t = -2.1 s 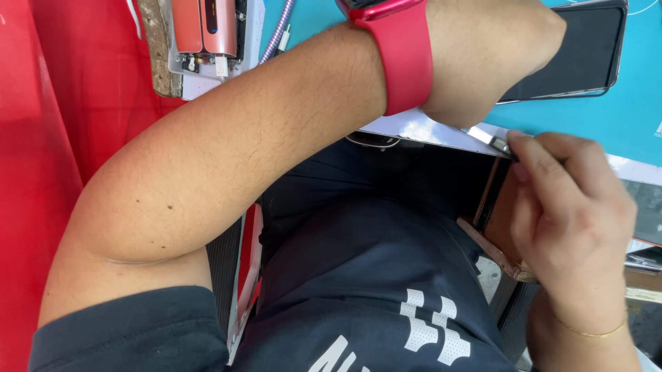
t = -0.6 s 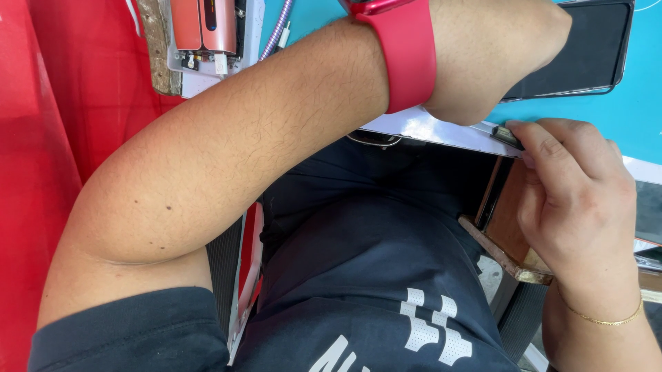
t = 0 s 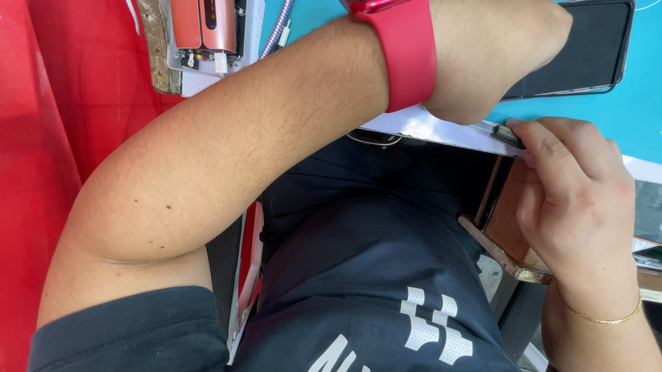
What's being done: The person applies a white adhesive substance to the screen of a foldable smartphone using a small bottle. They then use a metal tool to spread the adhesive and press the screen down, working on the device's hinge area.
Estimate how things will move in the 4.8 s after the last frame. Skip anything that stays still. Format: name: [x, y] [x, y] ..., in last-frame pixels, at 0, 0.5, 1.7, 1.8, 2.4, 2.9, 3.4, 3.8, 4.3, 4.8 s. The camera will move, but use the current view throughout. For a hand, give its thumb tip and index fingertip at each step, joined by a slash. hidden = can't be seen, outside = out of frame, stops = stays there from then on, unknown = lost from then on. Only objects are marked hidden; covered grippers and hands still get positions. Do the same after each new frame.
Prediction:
black foldable smartphone: [569, 59] [569, 59] [569, 59] [569, 59] [536, 61] [526, 50] [525, 52] [509, 55] stops
metal blade tool with dark wooden handle: [507, 136] outside outside outside [583, 206] [620, 193] [652, 135] [586, 110] [526, 95] [523, 102]
left hand: [468, 71]/[494, 73] [514, 42]/[482, 39] [461, 59]/outside [458, 65]/outside outside outside outside outside [480, 184]/[562, 9] [476, 182]/[552, 19]
right hand: [553, 163]/[516, 124] outside outside outside/[661, 113] [611, 201]/[548, 167] [646, 207]/[591, 179] [661, 128]/[656, 123] [605, 100]/[603, 91] [567, 84]/[562, 97] [564, 88]/[562, 105]

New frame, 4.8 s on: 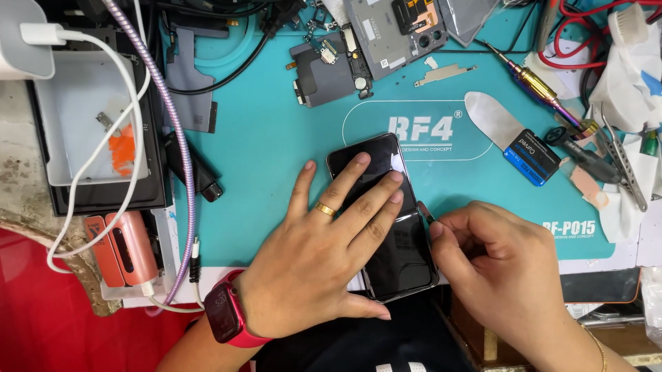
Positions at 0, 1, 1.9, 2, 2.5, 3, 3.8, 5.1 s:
metal blade tool with dark wooden handle: [428, 217] [430, 220] [566, 213] [549, 190] stops
small translucent needle-tip bottle: outside outside outside outside [619, 237] [426, 142] [430, 136] [474, 244]
left hand: [393, 323]/[402, 195] [392, 315]/[402, 196] [384, 321]/[401, 199] [392, 336]/[406, 201] [290, 218]/[319, 192] [267, 216]/[286, 190] [269, 220]/[291, 190] [349, 231]/[373, 199]
right hand: [439, 229]/[442, 244] [437, 229]/[439, 244] outside outside [584, 256]/[657, 202] [448, 151]/[420, 120] [455, 133]/[420, 115] [453, 255]/[467, 212]

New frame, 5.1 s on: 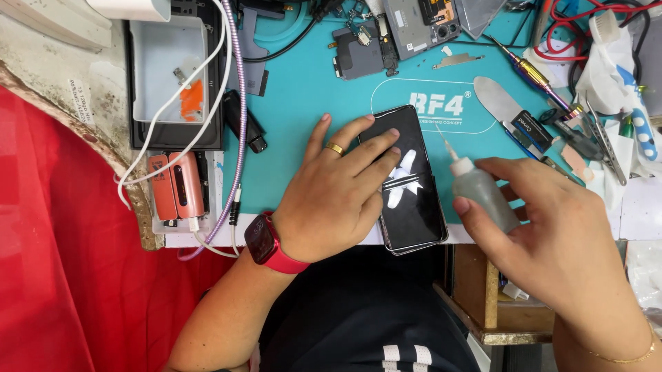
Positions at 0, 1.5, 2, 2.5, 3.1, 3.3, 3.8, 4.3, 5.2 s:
metal blade tool with dark wooden handle: [540, 158] [540, 158] [540, 158] [540, 158] [540, 158] [540, 158] [486, 169] [436, 184] [435, 187]
small translucent needle-tip bottle: [483, 197] [484, 235] [485, 243] [512, 251] outside outside outside hidden hidden
left hand: [376, 184]/[398, 157] [378, 188]/[396, 156] [378, 188]/[396, 156] [377, 190]/[393, 162] [384, 191]/[402, 164] [384, 192]/[404, 165] [411, 234]/[416, 174] [405, 269]/[421, 162] [408, 263]/[419, 165]
right hand: [465, 203]/[477, 169] [463, 245]/[481, 209] [467, 252]/[484, 218] [495, 261]/[508, 218] outside [579, 177]/[585, 164] [501, 180]/[494, 183] [449, 192]/[449, 202] [445, 192]/[447, 204]

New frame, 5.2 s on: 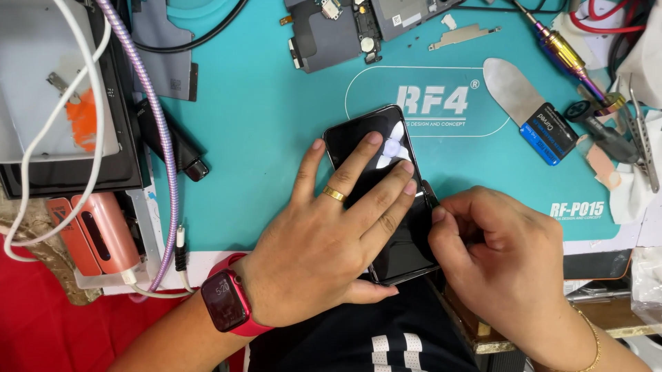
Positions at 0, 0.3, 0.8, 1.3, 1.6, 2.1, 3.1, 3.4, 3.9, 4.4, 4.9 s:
metal blade tool with dark wooden handle: [431, 197] [426, 188] [423, 181] [422, 171] [422, 169] [420, 163] [425, 162] [423, 165] [419, 162] [405, 138] [397, 125]
left hand: [398, 294]/[413, 184] [396, 289]/[413, 186] [399, 284]/[411, 184] [405, 298]/[411, 181] [411, 301]/[392, 141] [406, 283]/[391, 142] [404, 275]/[391, 141] [403, 277]/[390, 142] [403, 277]/[392, 146] [402, 275]/[391, 142] [406, 272]/[390, 143]
right hand: [443, 212]/[446, 227] [439, 202]/[436, 216] [439, 192]/[436, 205] [439, 180]/[437, 191] [438, 182]/[438, 191] [435, 177]/[434, 183] [443, 175]/[440, 188] [442, 178]/[440, 191] [436, 171]/[434, 184] [422, 153]/[425, 162] [419, 139]/[421, 151]

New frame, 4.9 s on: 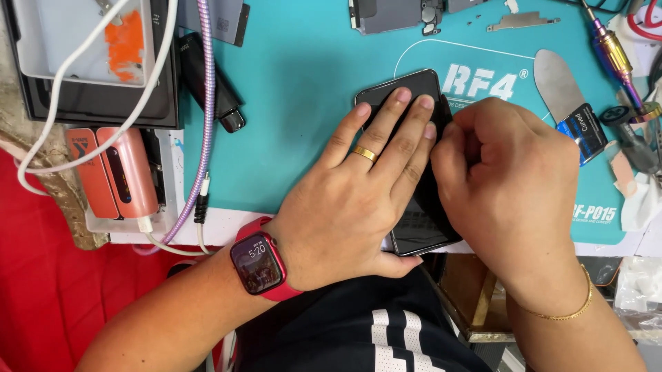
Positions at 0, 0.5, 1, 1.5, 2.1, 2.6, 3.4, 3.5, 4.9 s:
black foldable smartphone: [412, 163] [412, 163] [412, 163] [412, 163] [412, 163] [412, 163] [428, 196] [432, 197] [417, 184]
metal blade tool with dark wooden handle: [446, 107] [447, 110] [440, 86] [445, 99] [456, 151] [480, 185] [641, 205] stops
left hand: [424, 258]/[433, 126] [425, 259]/[433, 125] [424, 259]/[428, 127] [426, 262]/[430, 124] [425, 259]/[430, 128] [421, 263]/[431, 130] [417, 274]/[360, 161] [417, 267]/[366, 154] [375, 231]/[416, 127]
right hand: [460, 127]/[460, 139] [461, 131]/[466, 145] [456, 100]/[458, 116] [464, 111]/[469, 131] [468, 169]/[469, 174] [491, 200]/[483, 210] [513, 281]/[477, 219] [491, 292]/[450, 235] [474, 232]/[483, 215]

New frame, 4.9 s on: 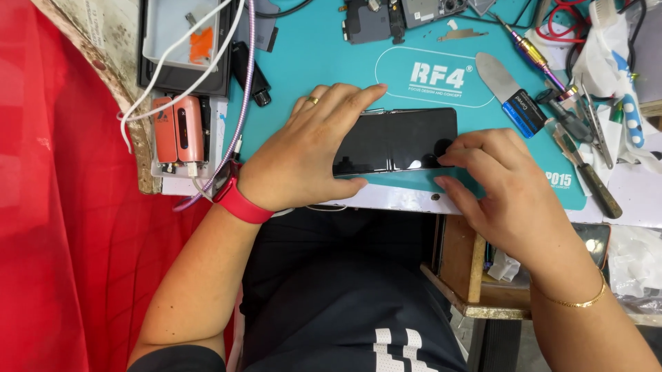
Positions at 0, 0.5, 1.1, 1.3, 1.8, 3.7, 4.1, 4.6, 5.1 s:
metal blade tool with dark wooden handle: [584, 168] [584, 168] [584, 168] [584, 168] [584, 168] hidden [558, 205] [449, 215] [451, 212]
left hand: [364, 183]/[385, 91] [368, 178]/[381, 92] [371, 177]/[378, 90] [373, 177]/[380, 89] [374, 178]/[378, 89] [391, 181]/[392, 143] [388, 159]/[408, 173] [389, 167]/[413, 171] [438, 159]/[435, 174]
right hand: [441, 179]/[444, 161] [437, 170]/[439, 164] [434, 160]/[434, 168] [419, 161]/[422, 169] [415, 163]/[414, 168] unknown

